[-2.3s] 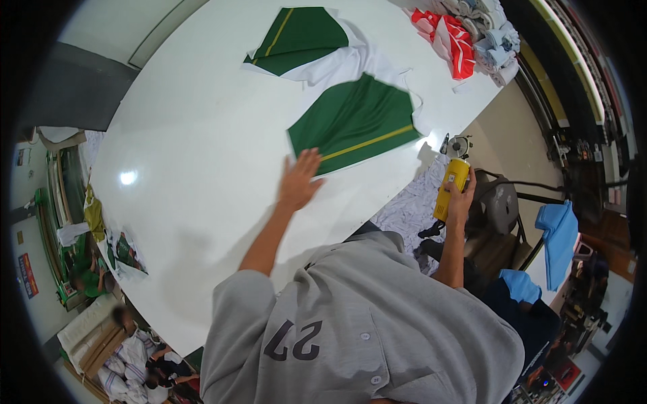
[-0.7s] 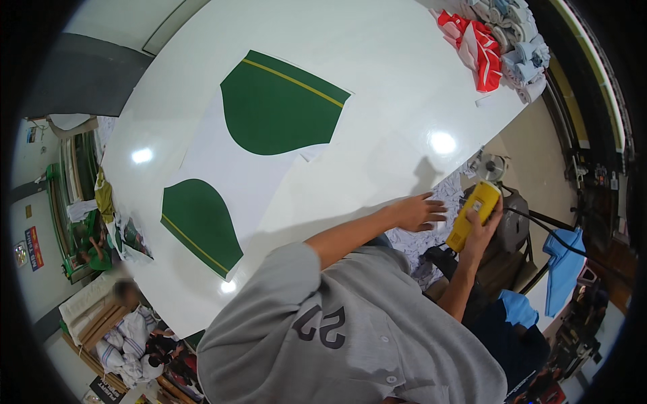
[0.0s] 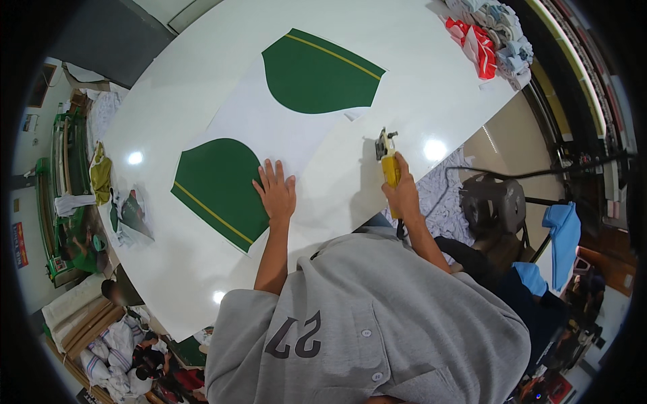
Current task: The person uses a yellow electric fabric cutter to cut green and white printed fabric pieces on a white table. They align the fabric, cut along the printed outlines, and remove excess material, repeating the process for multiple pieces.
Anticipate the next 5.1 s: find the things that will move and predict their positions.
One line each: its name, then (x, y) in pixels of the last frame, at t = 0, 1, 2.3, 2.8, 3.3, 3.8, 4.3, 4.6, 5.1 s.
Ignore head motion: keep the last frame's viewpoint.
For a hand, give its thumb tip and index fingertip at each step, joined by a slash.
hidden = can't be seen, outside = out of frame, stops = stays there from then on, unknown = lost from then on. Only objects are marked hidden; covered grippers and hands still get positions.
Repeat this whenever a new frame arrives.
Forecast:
yellow electric fabric cutter: (389, 165) (381, 123) (396, 89) (400, 82) (410, 89) (408, 81) (403, 78) (399, 74) (389, 67)
right hand: (387, 187)/(399, 155) (373, 135)/(394, 110) (386, 96)/(409, 76) (390, 84)/(412, 67) (420, 106)/(414, 78) (425, 97)/(410, 73) (419, 93)/(405, 68) (414, 89)/(399, 64) (403, 78)/(387, 56)

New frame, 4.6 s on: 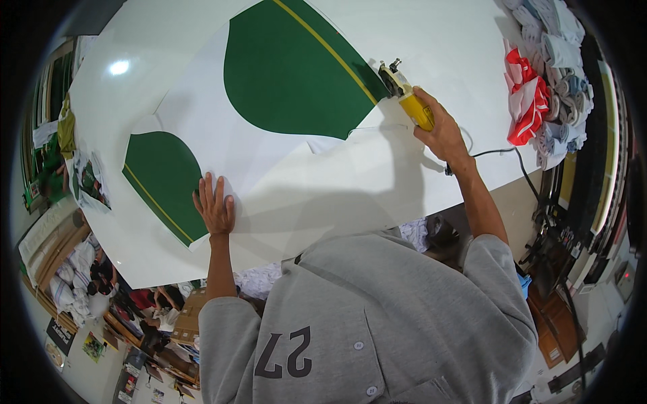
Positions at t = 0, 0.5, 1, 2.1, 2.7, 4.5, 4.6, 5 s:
yellow electric fabric cutter: (409, 101) (399, 86) (385, 63) (342, 13) outside (422, 161) (419, 163) (395, 155)
left hand: (229, 196)/(220, 177) (230, 196)/(221, 178) (231, 196)/(222, 178) (233, 196)/(226, 177) (234, 197)/(227, 179) (336, 161)/(322, 141) (336, 164)/(323, 143) (331, 170)/(326, 149)
right hand: (419, 128)/(416, 88) (410, 110)/(405, 71) (396, 88)/(389, 47) (351, 32)/outside (327, 7)/outside (429, 182)/(430, 149) (424, 184)/(424, 150) (403, 178)/(402, 142)

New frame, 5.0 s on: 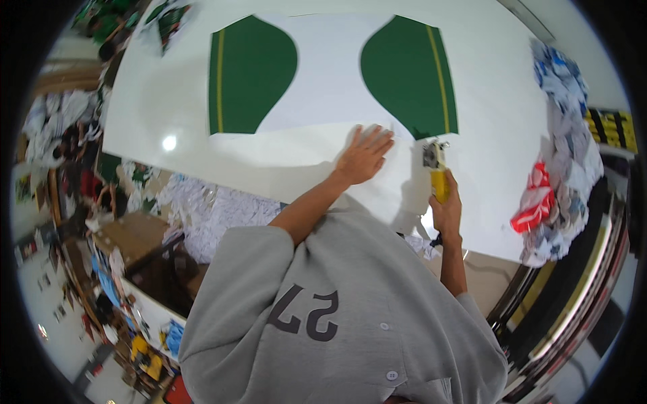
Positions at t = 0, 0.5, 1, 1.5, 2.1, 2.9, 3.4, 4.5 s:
yellow electric fabric cutter: (438, 178) (431, 168) (432, 164) (424, 144) (405, 122) (382, 88) (376, 68) (414, 23)
left hand: (383, 160)/(392, 142) (381, 160)/(396, 146) (381, 161)/(394, 148) (381, 162)/(395, 149) (383, 165)/(398, 149) (291, 144)/(298, 130) (213, 121)/(212, 108) (214, 126)/(212, 113)
right hand: (434, 198)/(447, 172) (433, 192)/(439, 161) (435, 186)/(439, 156) (431, 170)/(430, 138) (415, 145)/(410, 112) (382, 109)/(392, 77) (369, 78)/(391, 58) (401, 26)/(427, 15)

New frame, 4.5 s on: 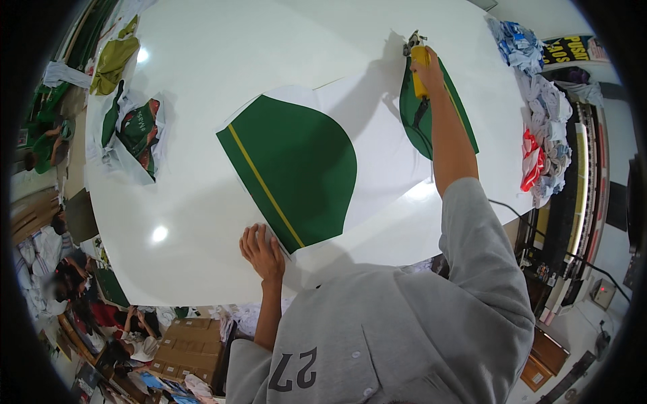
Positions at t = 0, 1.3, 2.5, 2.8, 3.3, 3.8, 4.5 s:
yellow electric fabric cutter: (420, 59) (348, 263) (361, 225) (371, 202) (377, 169) (368, 139) (336, 107)
left hand: (272, 237)/(261, 225) (302, 243)/(303, 225) (307, 246)/(308, 229) (305, 244)/(305, 226) (294, 236)/(281, 216) (282, 231)/(262, 215) (281, 230)/(260, 215)
right hand: (410, 66)/(427, 46) (342, 283)/(357, 259) (353, 244)/(374, 218) (364, 222)/(384, 191) (376, 190)/(385, 155) (377, 161)/(371, 125) (351, 125)/(334, 92)

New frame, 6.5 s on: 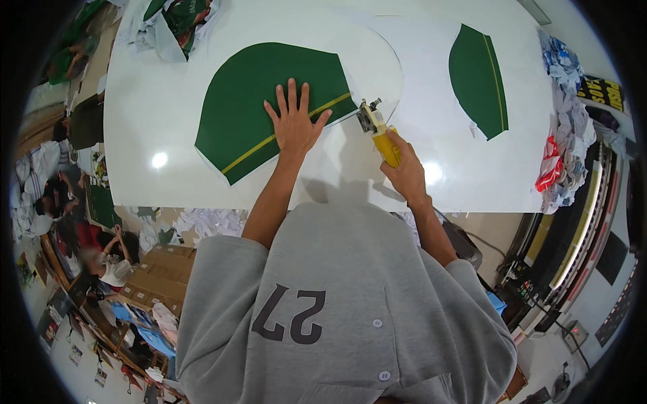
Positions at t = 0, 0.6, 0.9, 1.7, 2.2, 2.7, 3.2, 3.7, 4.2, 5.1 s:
yellow electric fabric cutter: (381, 139) (381, 122) (376, 116) (363, 53) (397, 116) (370, 155) (358, 135) (361, 118) (361, 113) (337, 75)
green sleeve piece with yellow stripe: (268, 103) (267, 100) (267, 99) (266, 97) (252, 88) (253, 100) (255, 105) (257, 109) (259, 114) (260, 115)
right hand: (385, 164)/(389, 132) (386, 144)/(386, 111) (382, 138)/(382, 105) (362, 70)/(371, 37) (395, 139)/(407, 104) (373, 179)/(379, 146) (363, 158)/(365, 125) (365, 142)/(367, 108) (366, 138)/(368, 104) (343, 97)/(342, 60)

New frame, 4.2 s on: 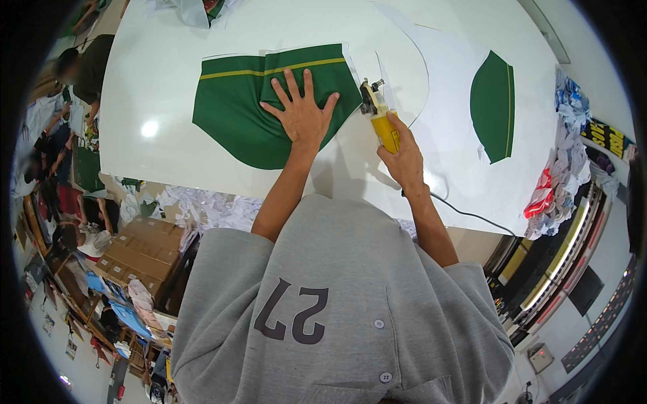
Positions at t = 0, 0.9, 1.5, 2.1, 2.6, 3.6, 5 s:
yellow electric fabric cutter: (382, 123) (367, 80) (370, 59) (417, 185) (406, 186) (404, 169) (378, 131)
green sleeve piece with yellow stripe: (275, 103) (276, 104) (277, 104) (288, 126) (293, 136) (293, 135) (289, 132)
right hand: (382, 148)/(391, 115) (369, 103)/(375, 66) (367, 79)/(381, 45) (420, 205)/(425, 174) (410, 206)/(410, 179) (409, 188)/(407, 159) (387, 152)/(381, 116)

